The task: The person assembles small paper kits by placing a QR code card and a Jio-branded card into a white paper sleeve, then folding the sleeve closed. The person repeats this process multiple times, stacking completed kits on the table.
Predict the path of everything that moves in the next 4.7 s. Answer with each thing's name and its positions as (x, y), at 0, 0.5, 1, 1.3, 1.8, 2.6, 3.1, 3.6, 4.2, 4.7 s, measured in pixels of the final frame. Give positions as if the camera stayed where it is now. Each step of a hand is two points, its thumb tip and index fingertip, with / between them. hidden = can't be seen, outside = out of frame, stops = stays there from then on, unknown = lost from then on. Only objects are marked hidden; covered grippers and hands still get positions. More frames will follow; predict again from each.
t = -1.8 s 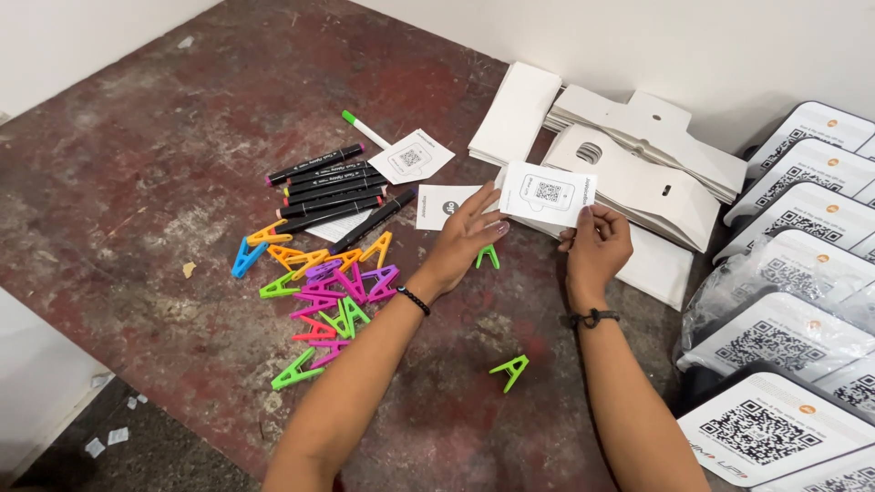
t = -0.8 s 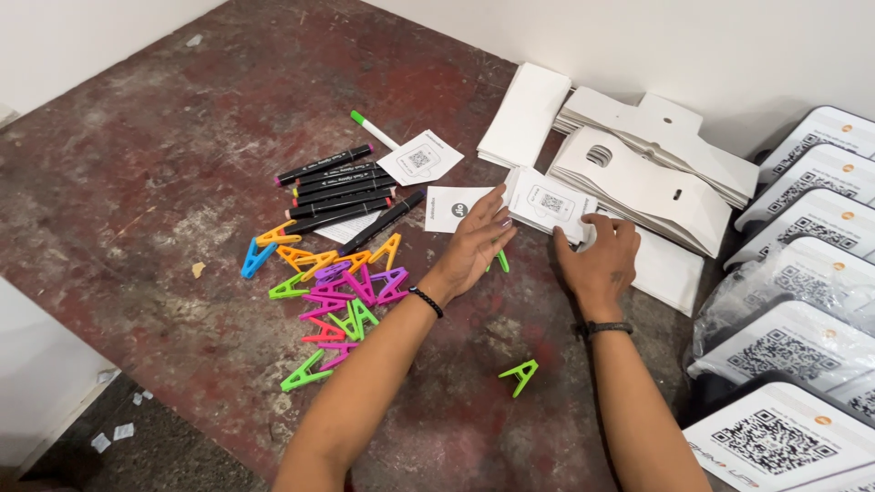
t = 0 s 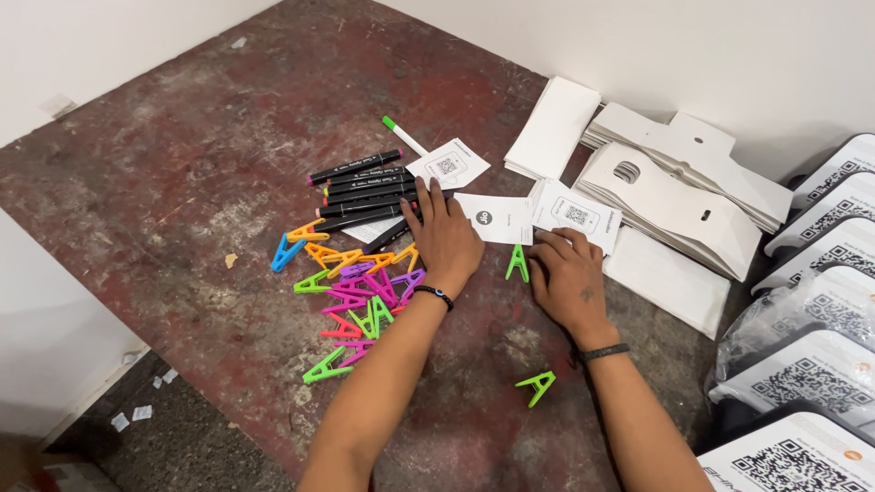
white QR code card: (447, 165) (447, 165) (450, 166) (444, 166) (534, 172) (551, 202) (541, 197) (560, 203) (553, 202) (560, 200)
white Jio logo card: (495, 219) (495, 219) (495, 219) (495, 219) (527, 218) (581, 175) (575, 183) (594, 187) (570, 193) (574, 195)
left hand: (469, 224)/(450, 207) (478, 222)/(444, 195) (487, 218)/(450, 196) (485, 218)/(444, 198) (492, 196)/(485, 187) (519, 220)/(521, 206) (510, 211)/(511, 206) (530, 223)/(526, 195) (526, 223)/(527, 196) (531, 221)/(534, 200)
right hand: (534, 264)/(532, 254) (543, 269)/(528, 246) (539, 268)/(528, 240) (535, 268)/(527, 239) (550, 241)/(557, 224) (578, 233)/(573, 225) (564, 238)/(561, 231) (567, 232)/(568, 217) (555, 231)/(560, 215) (572, 223)/(565, 211)

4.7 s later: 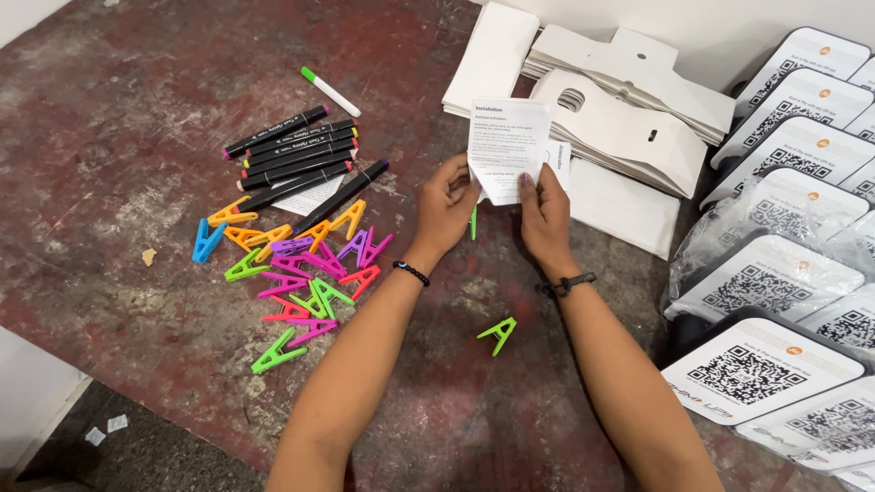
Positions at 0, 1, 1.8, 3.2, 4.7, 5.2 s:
white Jio logo card: (509, 148) (504, 161) (497, 162) (516, 157) stops
left hand: (480, 179)/(481, 157) (459, 164)/(450, 136) (461, 165)/(453, 143) (474, 181)/(469, 143) (485, 174)/(473, 150) (480, 168)/(472, 150)
right hand: (523, 177)/(515, 165) (543, 181)/(536, 165) (549, 171)/(558, 145) (552, 165)/(570, 157) (547, 175)/(581, 154) (533, 183)/(574, 151)

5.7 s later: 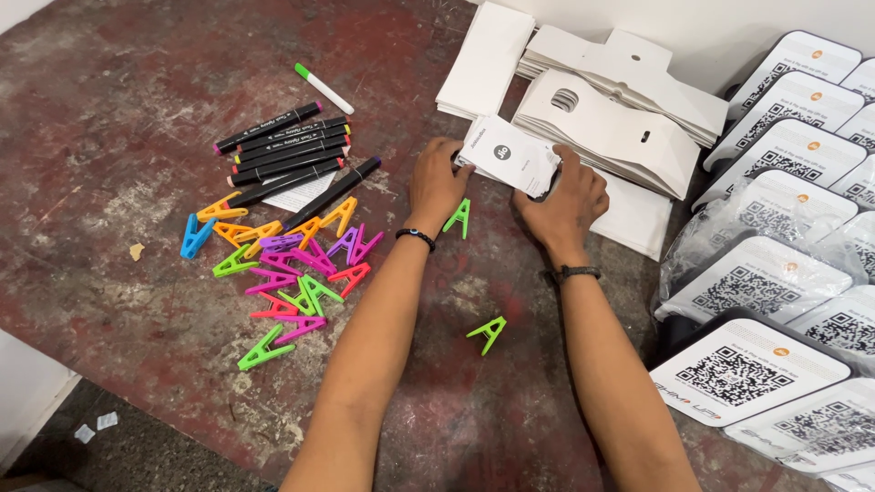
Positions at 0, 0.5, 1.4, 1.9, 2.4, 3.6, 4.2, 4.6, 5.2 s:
white Jio logo leaflet: (299, 193) (299, 193) (299, 193) (299, 193) (299, 193) (299, 193) (304, 181) (307, 174) (263, 202)
black marker with red ends: (291, 154) (291, 154) (291, 154) (291, 154) (291, 154) (291, 154) (281, 147) (276, 144) (289, 139)
left hand: (470, 168)/(462, 148) (468, 169)/(463, 148) (468, 167)/(463, 147) (468, 167)/(461, 146) (466, 166)/(461, 150) (453, 162)/(462, 138) (334, 170)/(329, 146) (314, 192)/(287, 157) (329, 166)/(328, 163)
right hand: (519, 196)/(560, 148) (522, 191)/(558, 147) (535, 188)/(567, 150) (542, 188)/(570, 152) (541, 189)/(567, 153) (561, 190)/(550, 169) (463, 237)/(439, 227) (421, 235)/(405, 224) (405, 224)/(390, 212)

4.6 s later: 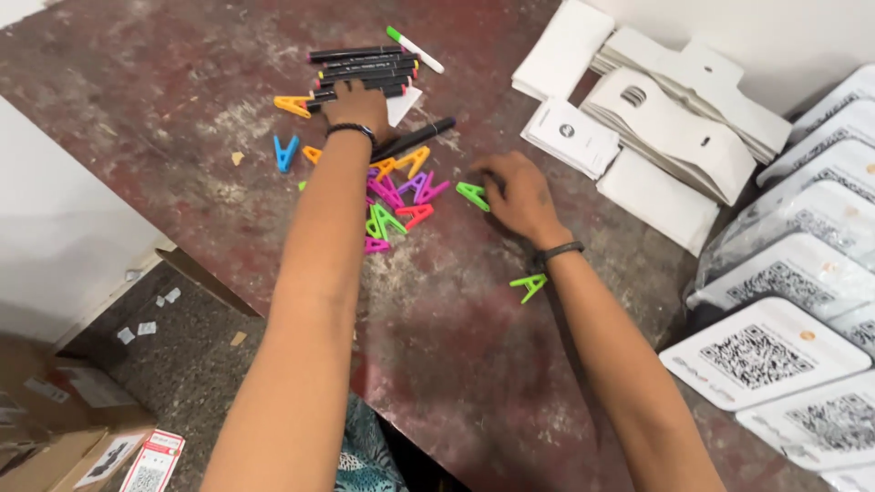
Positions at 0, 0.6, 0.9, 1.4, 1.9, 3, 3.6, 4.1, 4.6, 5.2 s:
white Jio logo leaflet: (402, 105) (363, 121) (445, 117) (605, 109) (616, 112) (603, 116) (597, 96) (620, 120) (605, 113) (602, 111)
left hand: (392, 133)/(373, 96) (412, 109)/(410, 107) outside/(489, 6) (546, 118)/(551, 122) (549, 111)/(555, 114) (560, 124)/(547, 87) (565, 126)/(542, 88) (556, 133)/(543, 96) (550, 141)/(548, 97) (560, 144)/(551, 95)
right hand: (491, 180)/(480, 167) (479, 168)/(468, 154) (549, 158)/(543, 148) (622, 134)/(624, 119) (622, 133)/(640, 124) (605, 141)/(612, 138) (618, 136)/(632, 129) (648, 138)/(662, 135) (609, 142)/(645, 123) (600, 155)/(628, 136)

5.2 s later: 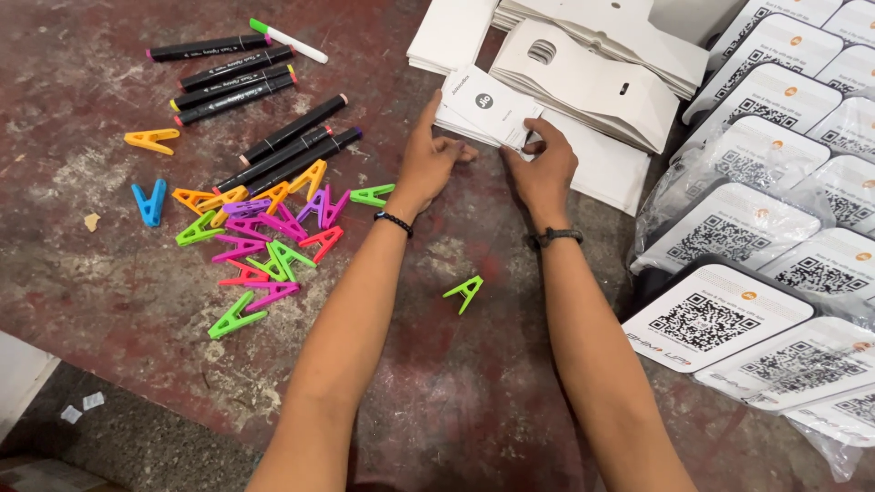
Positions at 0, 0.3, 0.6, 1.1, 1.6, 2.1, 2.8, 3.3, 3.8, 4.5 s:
white Jio logo leaflet: (492, 105) (493, 107) (491, 107) (487, 110) (486, 108) (472, 121) stops
black marker with dark ends: (237, 68) (237, 68) (237, 68) (237, 68) (237, 68) (237, 68) (237, 68) (237, 68) (252, 97) (432, 167)
black marker with peach ends: (294, 130) (294, 130) (294, 130) (294, 130) (294, 130) (294, 130) (294, 130) (294, 130) (295, 148) (459, 159)
black marker with yellow ends: (232, 86) (232, 86) (232, 86) (232, 86) (232, 86) (232, 86) (232, 86) (232, 86) (250, 120) (222, 95)
green plastic clothespin: (370, 195) (370, 195) (370, 195) (370, 195) (370, 195) (370, 195) (335, 208) stops
left hand: (461, 145)/(440, 93) (461, 144)/(451, 98) (461, 142)/(461, 104) (449, 136)/(447, 102) (450, 135)/(425, 93) (459, 174)/(463, 159) (345, 260)/(343, 215) (277, 141)/(211, 62) (265, 107)/(250, 91) (449, 168)/(421, 136)
right hand: (504, 150)/(529, 124) (505, 151)/(529, 126) (505, 149)/(529, 120) (506, 149)/(530, 119) (511, 140)/(534, 123) (477, 180)/(485, 164) (353, 267)/(359, 214) (331, 161)/(323, 121) (329, 155)/(319, 136) (471, 197)/(478, 178)

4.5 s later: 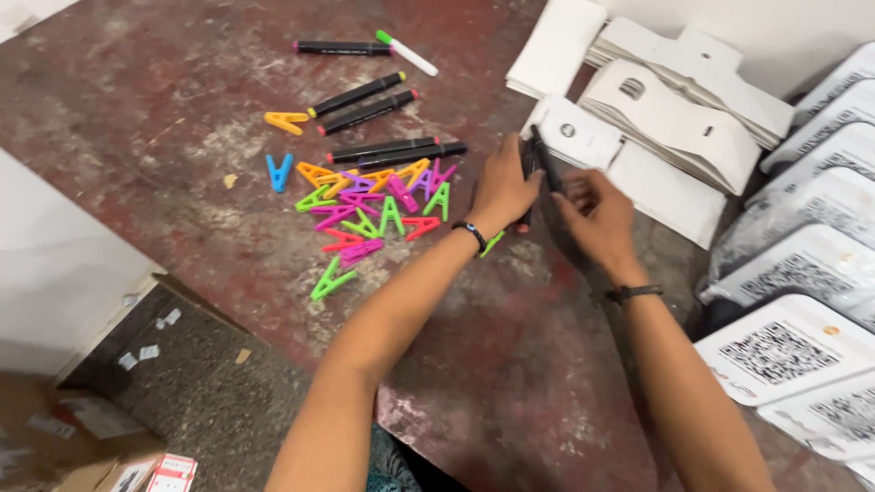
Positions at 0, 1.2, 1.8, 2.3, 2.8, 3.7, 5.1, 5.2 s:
black marker with dark ends: (526, 167) (548, 182) (550, 167) (554, 161) stops
black marker with peach ends: (547, 164) (555, 180) (555, 163) (555, 154) (551, 151) stops
left hand: (539, 170)/(519, 138) (524, 187)/(526, 144) (517, 167)/(506, 133) stops
right hand: (558, 197)/(567, 181) (563, 210)/(573, 179) (585, 192)/(610, 175) (600, 190)/(610, 176) (596, 190)/(607, 179) (604, 200)/(597, 191) (605, 196)/(605, 174) (604, 196)/(604, 174)

